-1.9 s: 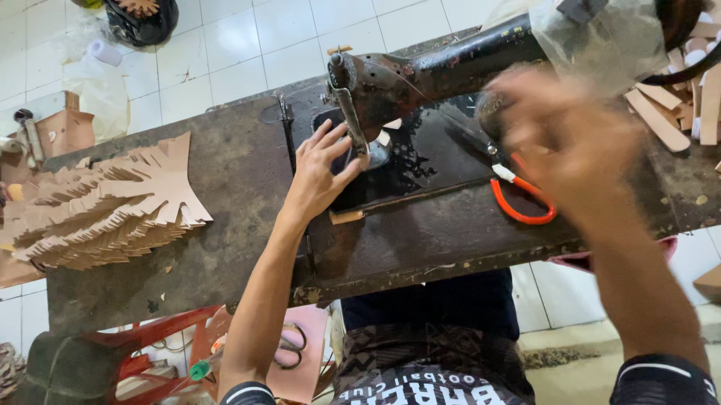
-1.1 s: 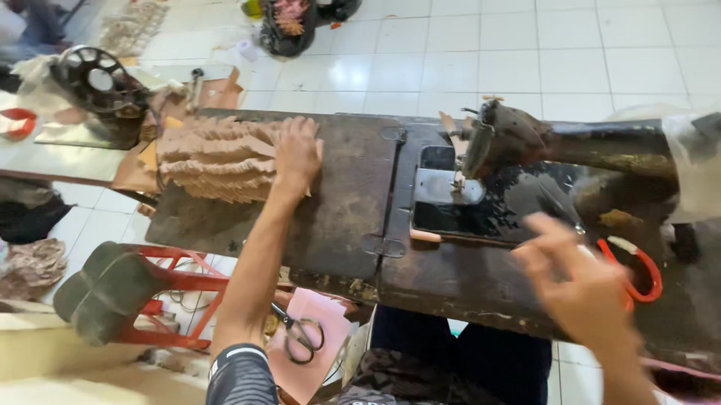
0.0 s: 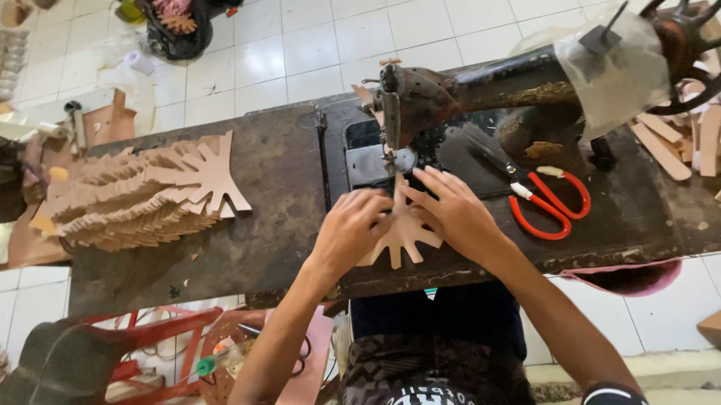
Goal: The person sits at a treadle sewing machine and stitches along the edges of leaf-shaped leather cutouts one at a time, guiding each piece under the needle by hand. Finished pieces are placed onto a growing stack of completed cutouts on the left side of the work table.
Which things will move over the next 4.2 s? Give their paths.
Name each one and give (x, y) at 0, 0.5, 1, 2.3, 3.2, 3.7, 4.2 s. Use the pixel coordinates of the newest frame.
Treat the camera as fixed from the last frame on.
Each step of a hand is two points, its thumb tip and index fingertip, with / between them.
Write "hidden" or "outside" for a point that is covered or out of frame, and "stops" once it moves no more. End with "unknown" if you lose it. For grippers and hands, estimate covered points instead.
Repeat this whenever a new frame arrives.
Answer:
red-handled scissors: (520, 180) (520, 180) (520, 180) (479, 185) (501, 175) (525, 173) (525, 173)
leaf-shaped tan leather cutout: (372, 107) (372, 107) hidden (417, 127) (373, 71) hidden hidden
leaf-shaped tan leather cutout: (401, 227) (408, 206) (407, 202) (400, 188) (400, 188) (405, 180) (398, 178)
left hand: (392, 221)/(382, 209) (406, 203)/(396, 188) (404, 198)/(395, 182) (372, 125)/(372, 116) (364, 120)/(350, 99) (409, 204)/(418, 180) (421, 201)/(413, 186)
right hand: (416, 214)/(404, 188) (416, 134)/(425, 139) (411, 137)/(409, 126) (474, 207)/(492, 177) (501, 192)/(514, 154) (418, 144)/(429, 152) (418, 150)/(413, 152)

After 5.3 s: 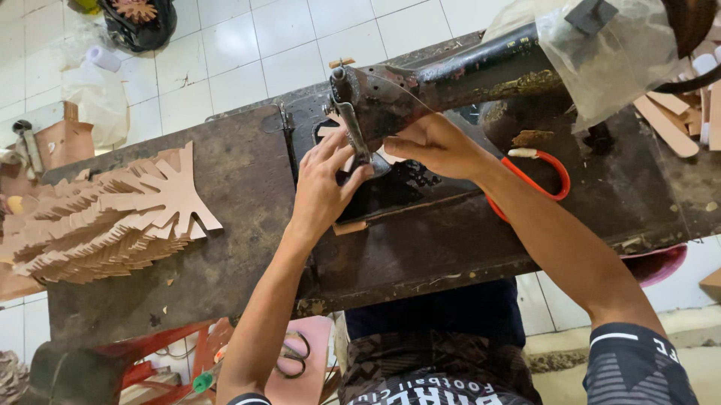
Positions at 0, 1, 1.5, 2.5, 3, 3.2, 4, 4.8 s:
leaf-shaped tan leather cutout: (349, 149) (377, 189) (375, 176) (352, 150) (332, 131) (341, 157) (371, 188) (348, 164)
left hand: (367, 170)/(359, 144) (388, 207)/(383, 183) (400, 206)/(396, 184) (368, 171)/(360, 147) (361, 169)/(351, 149) (369, 191)/(347, 164) (386, 218)/(393, 189) (346, 188)/(342, 158)
right hand: (388, 147)/(374, 133) (388, 150)/(373, 119) (388, 151)/(372, 121) (384, 151)/(366, 120) (384, 152)/(367, 120) (383, 153)/(366, 126) (383, 153)/(366, 129) (382, 153)/(366, 133)

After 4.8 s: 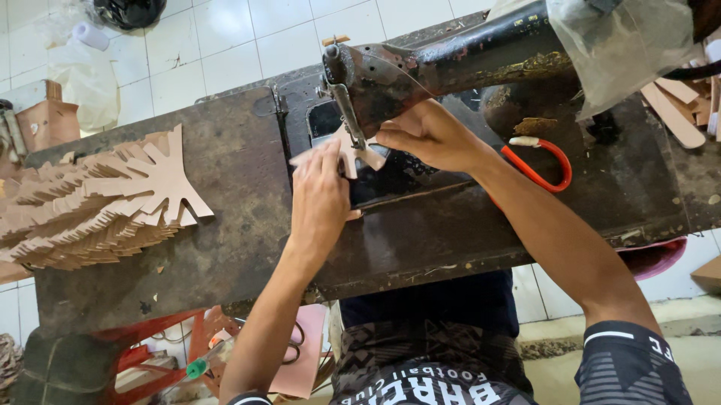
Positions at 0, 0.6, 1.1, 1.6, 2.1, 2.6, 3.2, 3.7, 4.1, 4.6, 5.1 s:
leaf-shaped tan leather cutout: (344, 151) (333, 123) (328, 148) (365, 181) (365, 173) (345, 150) (348, 136) (345, 129) (353, 172) (366, 172) (363, 160)
left hand: (341, 175)/(338, 144) (357, 155)/(354, 134) (362, 182)/(339, 154) (380, 197)/(381, 176) (401, 200)/(392, 176) (370, 189)/(361, 180) (364, 160)/(355, 130) (358, 155)/(354, 134) (376, 200)/(354, 171) (370, 203)/(371, 173) (358, 193)/(365, 165)
right hand: (378, 140)/(362, 118) (378, 141)/(360, 113) (380, 141)/(364, 108) (378, 140)/(363, 114) (378, 140)/(362, 111) (376, 141)/(361, 110) (378, 139)/(361, 106) (377, 140)/(361, 100) (376, 142)/(361, 104) (375, 140)/(359, 108) (376, 142)/(363, 112)

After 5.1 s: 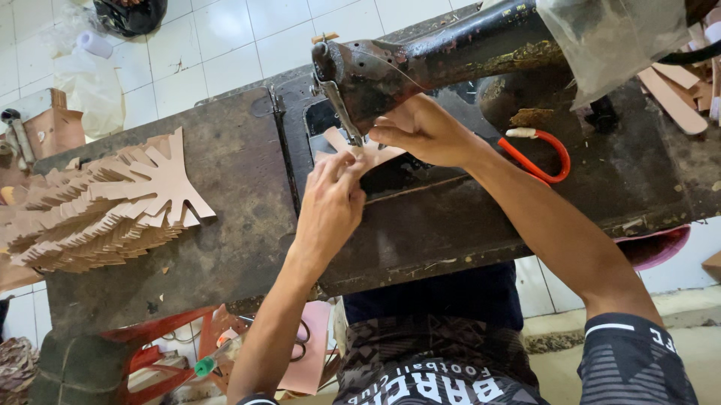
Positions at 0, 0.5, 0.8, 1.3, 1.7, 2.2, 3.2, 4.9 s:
leaf-shaped tan leather cutout: (360, 156) (342, 141) (346, 138) (346, 130) (323, 146) (356, 173) (339, 139) (323, 83)
left hand: (357, 190)/(362, 162) (337, 146)/(329, 130) (364, 159)/(355, 129) (357, 154)/(355, 134) (362, 183)/(337, 149) (380, 198)/(369, 169) (338, 169)/(338, 152) (241, 146)/(216, 123)
right hand: (372, 138)/(359, 109) (373, 138)/(356, 104) (372, 138)/(354, 105) (373, 137)/(357, 100) (374, 138)/(358, 96) (373, 138)/(355, 103) (373, 139)/(356, 101) (550, 109)/(573, 88)

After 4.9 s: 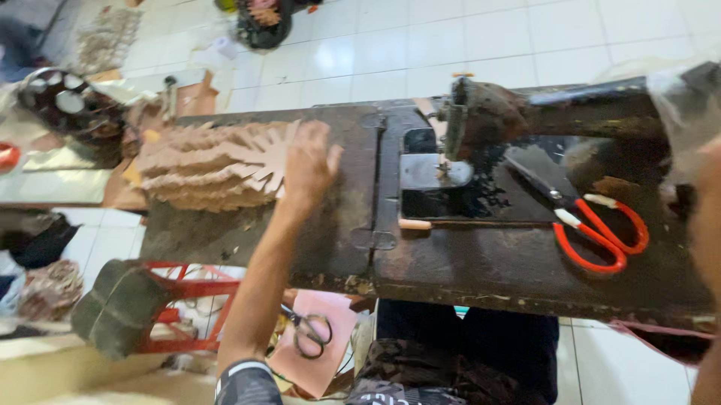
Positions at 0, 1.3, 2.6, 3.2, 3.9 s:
red-handled scissors: (566, 206) (566, 206) (566, 206) (563, 208) (507, 190)
leaf-shaped tan leather cutout: (431, 115) (431, 115) (473, 156) (490, 145) (492, 143)
leaf-shaped tan leather cutout: (270, 160) (458, 232) (450, 212) (447, 202) (447, 202)
left hand: (340, 147)/(327, 124) (451, 232)/(446, 198) (444, 205)/(445, 191) (423, 160)/(425, 148) (437, 138)/(435, 144)
right hand: (640, 175)/(666, 162) (489, 199)/(486, 178) (480, 166)/(482, 159) (572, 243)/(593, 199) (491, 210)/(515, 191)

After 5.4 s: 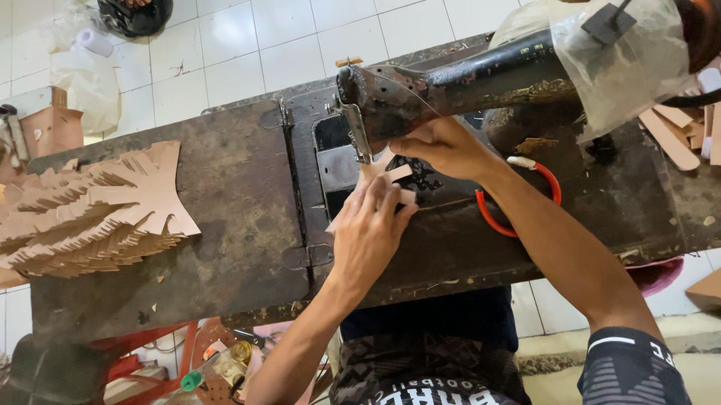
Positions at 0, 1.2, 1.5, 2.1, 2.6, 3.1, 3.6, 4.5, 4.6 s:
leaf-shaped tan leather cutout: (380, 182) (351, 146) (335, 129) (378, 193) (376, 185) (368, 171) (348, 166) (347, 151) (349, 153)
left hand: (412, 207)/(394, 187) (366, 173)/(363, 144) (361, 170)/(356, 153) (395, 219)/(379, 197) (390, 217)/(397, 193) (401, 209)/(389, 189) (350, 199)/(347, 184) (361, 173)/(356, 147) (361, 170)/(356, 146)
right hand: (396, 148)/(402, 158) (390, 147)/(381, 143) (389, 149)/(375, 134) (390, 152)/(374, 130) (390, 151)/(394, 151) (389, 149)/(396, 157) (395, 155)/(411, 161) (386, 151)/(373, 144) (390, 148)/(377, 131)

